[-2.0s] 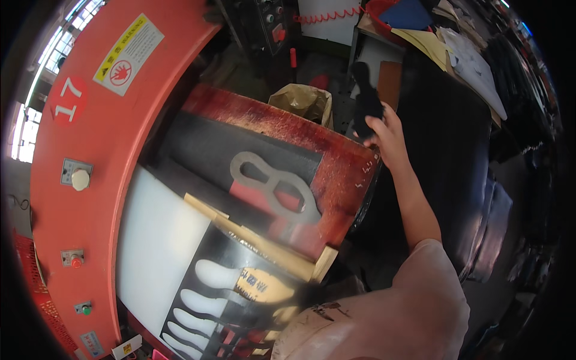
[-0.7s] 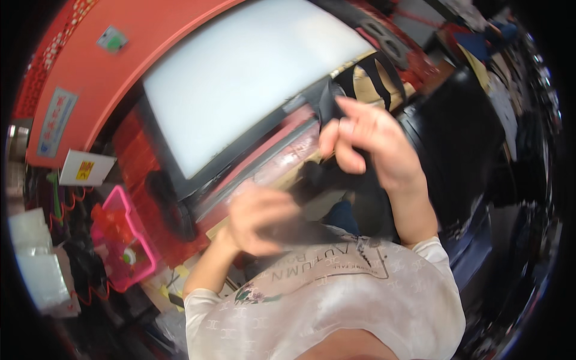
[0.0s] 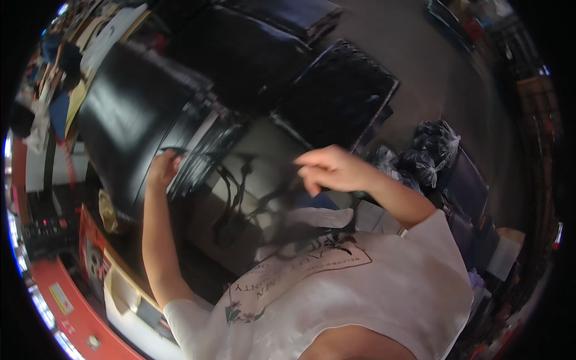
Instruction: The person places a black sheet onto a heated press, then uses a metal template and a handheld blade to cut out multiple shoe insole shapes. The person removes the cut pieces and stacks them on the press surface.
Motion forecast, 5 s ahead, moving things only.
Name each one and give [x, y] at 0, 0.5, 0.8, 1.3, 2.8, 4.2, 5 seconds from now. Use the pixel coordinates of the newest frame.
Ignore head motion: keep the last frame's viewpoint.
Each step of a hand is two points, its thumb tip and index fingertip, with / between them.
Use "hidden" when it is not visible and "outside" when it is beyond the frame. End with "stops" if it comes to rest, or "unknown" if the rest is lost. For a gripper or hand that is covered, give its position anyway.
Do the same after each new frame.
black sheet with insole-shaped holes: [243, 198] [401, 57] [376, 52] [337, 104] [328, 108] hidden hidden
large glossy black sheet: [135, 117] [135, 117] [135, 117] [135, 117] [135, 117] [143, 126] [133, 129]
left hand: [172, 149]/[178, 151] outside [332, 22]/[330, 22] [287, 86]/[286, 85] [278, 99]/[276, 100] [150, 231]/[152, 230] [142, 194]/[138, 207]
right hand: [302, 173]/[293, 174] [472, 71]/[468, 65] [413, 88]/[414, 84] [360, 123]/[360, 119] [344, 138]/[344, 135] [211, 75]/[217, 73] [208, 78]/[216, 70]

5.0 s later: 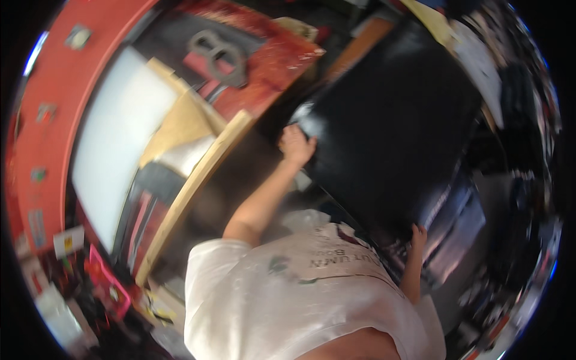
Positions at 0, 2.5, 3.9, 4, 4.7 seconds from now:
large glossy black sheet: [392, 130] [90, 192] [138, 194] stops
left hand: [313, 139]/[295, 126] [168, 288]/[164, 291] [148, 291]/[152, 287] [137, 286]/[140, 282] [130, 270]/[129, 267]

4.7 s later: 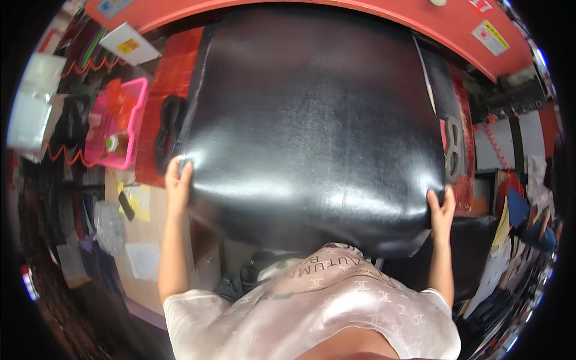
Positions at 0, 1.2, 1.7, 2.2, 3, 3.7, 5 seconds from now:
large glossy black sheet: [311, 130] [324, 85] [319, 87] [310, 89] [331, 73] stops
left hand: [189, 161]/[188, 155] [200, 102]/[194, 105] [203, 101]/[200, 106] [216, 138]/[195, 111] [223, 142]/[198, 115] [215, 145]/[197, 139] [315, 191]/[305, 179]
right hand: [430, 188]/[435, 179] [391, 186]/[402, 175] [414, 181]/[423, 172] [403, 169]/[431, 147] [401, 170]/[429, 147] [441, 165]/[444, 153] [518, 98]/[516, 102]

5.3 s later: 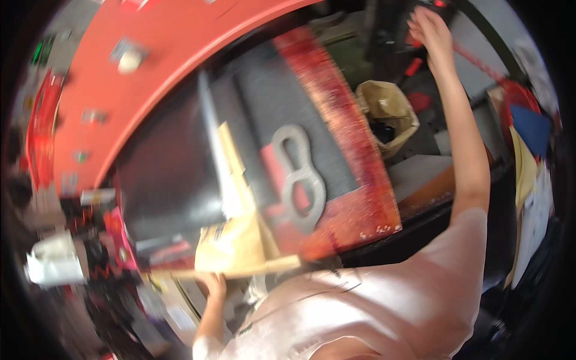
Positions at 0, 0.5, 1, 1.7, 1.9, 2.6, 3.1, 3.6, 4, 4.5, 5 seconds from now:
grey metal insole-shaped cutting die: [298, 177] [298, 177] [216, 212] [131, 201] [133, 207] [133, 207] [133, 207] [133, 207] [131, 204] [128, 211] [127, 207]
large glossy black sheet: [171, 166] [171, 166] [174, 180] [155, 195] [166, 192] [181, 178] [184, 178] [179, 186] [179, 174] stops
left hand: [217, 270]/[211, 264] [181, 257]/[179, 254] [143, 229]/[131, 221] [143, 221]/[137, 215] [145, 220]/[142, 215] [141, 223]/[141, 227] [141, 224]/[142, 228] [142, 224]/[142, 226] [144, 228]/[142, 225] [149, 238]/[144, 225] [153, 236]/[142, 222]
right hand: [418, 17]/[414, 14] [309, 199]/[313, 164] [226, 226]/[245, 179] [138, 220]/[135, 201] [144, 211]/[149, 185] [247, 144]/[255, 139] [256, 158]/[260, 150] [194, 178]/[185, 163] [144, 221]/[132, 201] [141, 225]/[132, 210] [142, 223]/[133, 208]

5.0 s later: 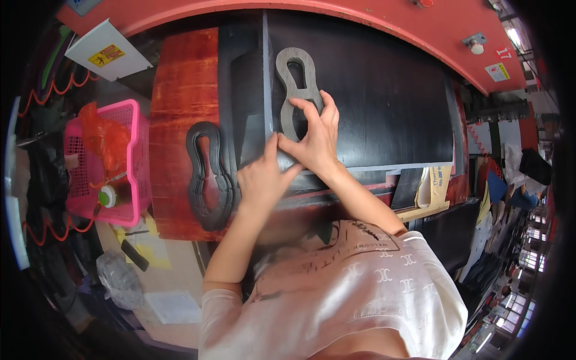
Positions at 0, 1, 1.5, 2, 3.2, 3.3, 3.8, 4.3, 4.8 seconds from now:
grey metal insole-shaped cutting die: [300, 94] hidden hidden [301, 29] [349, 14] [349, 14] [346, 28] [343, 42] [383, 82]
red sliding press table with wooden handle: [320, 153] [321, 72] [321, 60] [342, 92] [334, 77] [335, 70] [335, 67] [334, 133] [334, 133]
left hand: [299, 166]/[273, 134] [326, 2]/outside [325, 84]/[318, 81] [311, 85]/[279, 35] outside outside [331, 88]/[328, 85] [330, 95]/[321, 44] [336, 141]/[321, 89]
right hand: [281, 136]/[293, 101] [340, 94]/[345, 83] [338, 88]/[342, 82] [282, 71]/[304, 31] [359, 98]/[362, 88] [356, 101]/[360, 91] [349, 91]/[351, 88] [330, 79]/[348, 51] [369, 119]/[383, 88]

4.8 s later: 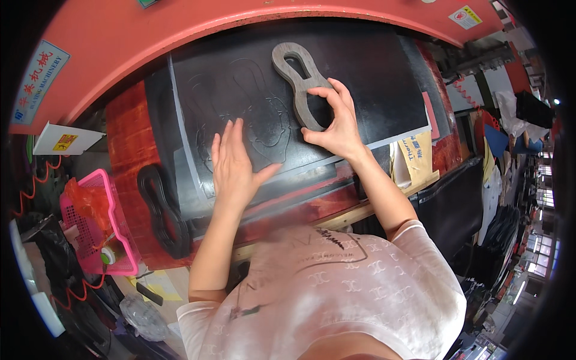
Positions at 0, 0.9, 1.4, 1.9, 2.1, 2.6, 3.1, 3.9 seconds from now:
grey metal insole-shaped cutting die: [305, 85] [330, 71] [332, 74] [292, 73] [291, 72] [287, 48] stops
red sliding press table with wooden handle: [288, 153] [288, 153] [288, 153] [288, 153] [288, 153] [280, 114] [279, 70] [301, 101]
left hand: [276, 165]/[238, 121] [279, 136]/[258, 99] [332, 164]/[331, 149] [289, 146]/[279, 132] [289, 144]/[279, 132] [289, 142]/[285, 136] [274, 95]/[266, 97] [288, 107]/[274, 81]
right hand: [305, 130]/[311, 91] [341, 96]/[344, 59] [338, 108]/[346, 72] [298, 115]/[304, 78] [300, 115]/[305, 76] [373, 27]/[369, 25] [349, 59]/[346, 61] [296, 89]/[307, 61]

